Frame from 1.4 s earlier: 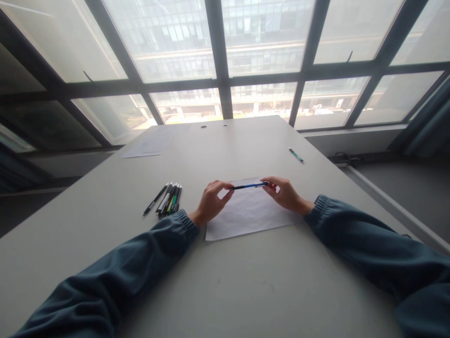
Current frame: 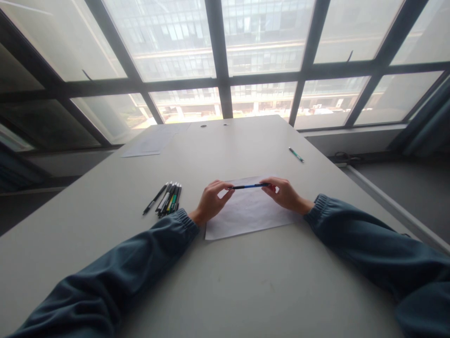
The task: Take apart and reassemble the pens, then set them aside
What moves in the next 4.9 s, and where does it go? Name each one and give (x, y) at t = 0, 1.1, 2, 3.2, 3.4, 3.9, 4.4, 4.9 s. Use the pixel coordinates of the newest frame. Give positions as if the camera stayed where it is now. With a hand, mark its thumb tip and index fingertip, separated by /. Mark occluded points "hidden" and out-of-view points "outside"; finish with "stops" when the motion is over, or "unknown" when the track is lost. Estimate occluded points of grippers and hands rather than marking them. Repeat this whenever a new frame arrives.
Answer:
left hand: (233, 190)/(235, 188) (234, 192)/(234, 193) (230, 189)/(225, 201) (235, 193)/(235, 190) (235, 193)/(234, 193) (237, 195)/(236, 184) (234, 192)/(236, 189) (234, 192)/(236, 188)

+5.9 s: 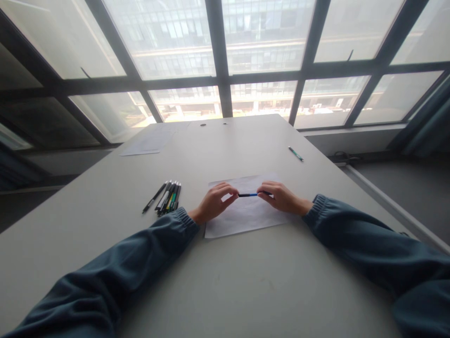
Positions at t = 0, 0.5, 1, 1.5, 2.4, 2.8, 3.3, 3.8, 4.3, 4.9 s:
blue pen barrel with black grip: (255, 194) (255, 195) (255, 195) (256, 195) (260, 185) (265, 178) (263, 182) (266, 179) (266, 178) (262, 188)
thin ink refill: hidden hidden hidden hidden (240, 188) (246, 182) (243, 189) (243, 187) (245, 192) (247, 199)
small pen tip cone: (237, 195) (237, 197) (237, 197) (239, 196) (232, 190) (229, 187) hidden hidden hidden hidden
left hand: (237, 196)/(238, 196) (240, 202)/(241, 196) (238, 199)/(241, 195) (237, 198)/(244, 194) (233, 190)/(233, 191) (231, 188)/(231, 189) (235, 192)/(236, 193) (235, 194)/(236, 195) (237, 196)/(238, 197) (239, 202)/(241, 203)
right hand: (259, 195)/(258, 197) (259, 197)/(260, 196) (258, 202)/(256, 195) (259, 197)/(258, 197) (264, 186)/(262, 186) (270, 178)/(267, 178) (267, 182)/(265, 182) (269, 179)/(267, 178) (269, 179)/(267, 179) (265, 186)/(260, 185)

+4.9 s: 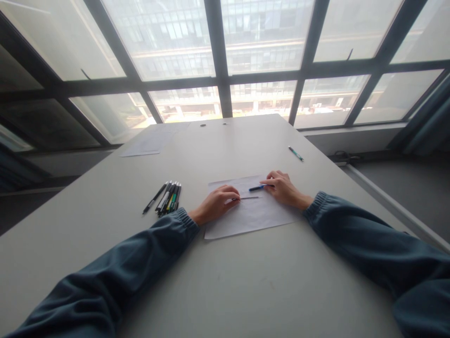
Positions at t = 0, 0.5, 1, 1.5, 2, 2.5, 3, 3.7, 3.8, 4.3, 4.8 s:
thin ink refill: (247, 198) (247, 197) (247, 197) (249, 195) (250, 194) (251, 191) (253, 180) (247, 187) stops
left hand: (239, 201)/(241, 202) (232, 190)/(234, 191) (234, 193)/(236, 193) (231, 190)/(234, 188) (229, 189)/(234, 188) (226, 189)/(233, 184) (233, 195)/(234, 196) (233, 189)/(233, 190) stops
right hand: (265, 186)/(260, 185) (260, 192)/(258, 192) (259, 195)/(258, 198) (261, 192)/(261, 197) (261, 191)/(261, 196) (262, 188)/(261, 194) (265, 182)/(260, 182) (263, 185)/(261, 188) stops

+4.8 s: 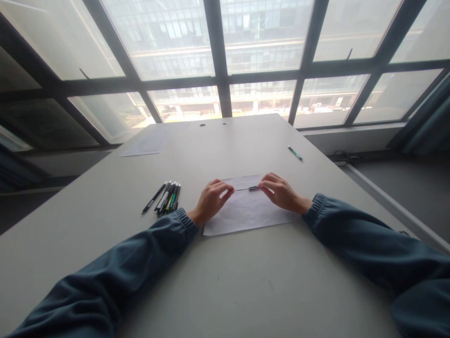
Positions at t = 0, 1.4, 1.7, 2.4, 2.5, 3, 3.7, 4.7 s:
thin ink refill: (246, 190) (251, 180) (250, 181) (246, 186) (246, 187) (245, 188) (245, 189) (245, 194)
left hand: (234, 191)/(234, 192) (226, 186)/(232, 178) (228, 191)/(231, 189) (232, 187)/(233, 185) (232, 188)/(234, 186) (234, 189)/(235, 188) (235, 191)/(236, 190) (236, 196)/(238, 196)

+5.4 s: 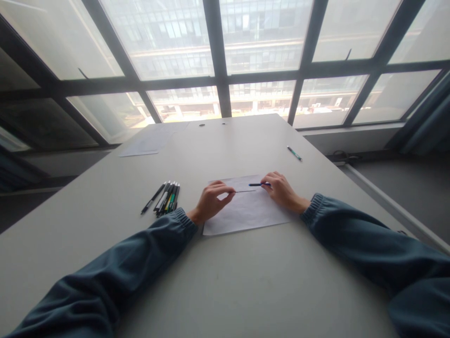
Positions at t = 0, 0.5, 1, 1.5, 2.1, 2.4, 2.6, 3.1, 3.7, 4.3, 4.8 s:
blue pen barrel with black grip: (262, 184) (266, 177) (266, 178) (258, 185) (256, 188) (254, 190) (254, 191) (253, 191) (252, 193) stops
thin ink refill: (243, 192) (238, 180) (239, 181) (240, 188) (239, 191) hidden hidden hidden hidden hidden hidden
small pen tip cone: (233, 192) (227, 183) (229, 184) (235, 189) (236, 192) (237, 192) stops
left hand: (234, 192)/(235, 193) (227, 185)/(228, 185) (228, 185)/(229, 186) (235, 192)/(236, 189) (236, 193)/(235, 192) (237, 193)/(235, 193) (238, 194)/(235, 194) (237, 195)/(234, 200) (238, 196)/(235, 199) (238, 197)/(236, 197) (238, 197)/(237, 195)
right hand: (262, 185)/(261, 186) (266, 178)/(264, 179) (266, 179)/(264, 180) (260, 187)/(259, 187) (258, 190)/(257, 190) (257, 192)/(256, 192) (256, 192)/(255, 193) (255, 193)/(255, 194) (255, 195)/(254, 196) (254, 197)/(255, 198) (253, 199)/(254, 200)

